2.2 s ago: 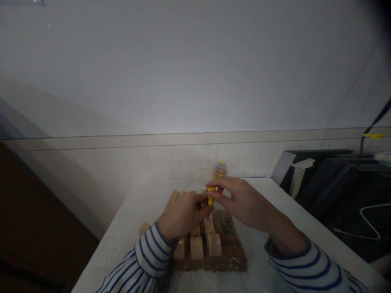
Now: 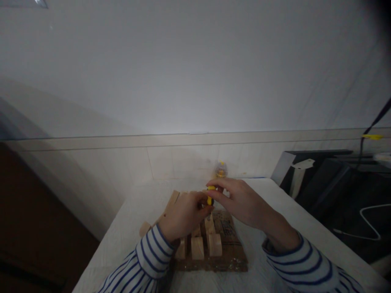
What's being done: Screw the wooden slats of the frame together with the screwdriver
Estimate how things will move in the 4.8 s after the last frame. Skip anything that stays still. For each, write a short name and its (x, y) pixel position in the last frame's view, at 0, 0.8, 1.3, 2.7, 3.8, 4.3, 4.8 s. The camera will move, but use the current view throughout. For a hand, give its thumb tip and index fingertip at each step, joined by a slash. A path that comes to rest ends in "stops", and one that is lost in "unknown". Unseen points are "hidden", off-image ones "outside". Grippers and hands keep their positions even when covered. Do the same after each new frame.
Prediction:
right hand: (209, 191)/(206, 190) (207, 193)/(208, 193) (210, 192)/(205, 179) (207, 192)/(209, 191) (208, 194)/(203, 187) (206, 196)/(206, 192) (205, 196)/(207, 194)

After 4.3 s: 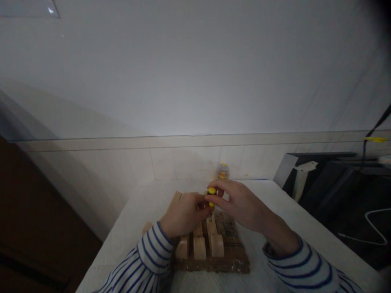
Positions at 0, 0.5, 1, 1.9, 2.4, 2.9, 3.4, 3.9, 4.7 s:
right hand: (207, 197)/(207, 193) (207, 197)/(209, 195) (213, 195)/(204, 188) (210, 195)/(206, 189) (209, 193)/(206, 188) (214, 194)/(205, 184) (211, 192)/(207, 189) (211, 193)/(210, 190) (210, 194)/(211, 191)

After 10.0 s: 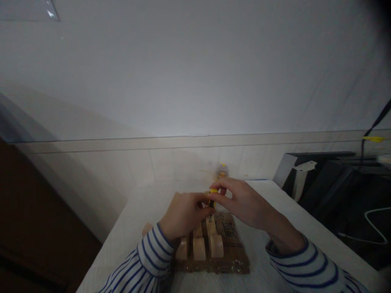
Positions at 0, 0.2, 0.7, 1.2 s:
right hand: (210, 195)/(210, 193) (212, 195)/(208, 186) (214, 194)/(207, 191) (213, 195)/(211, 192)

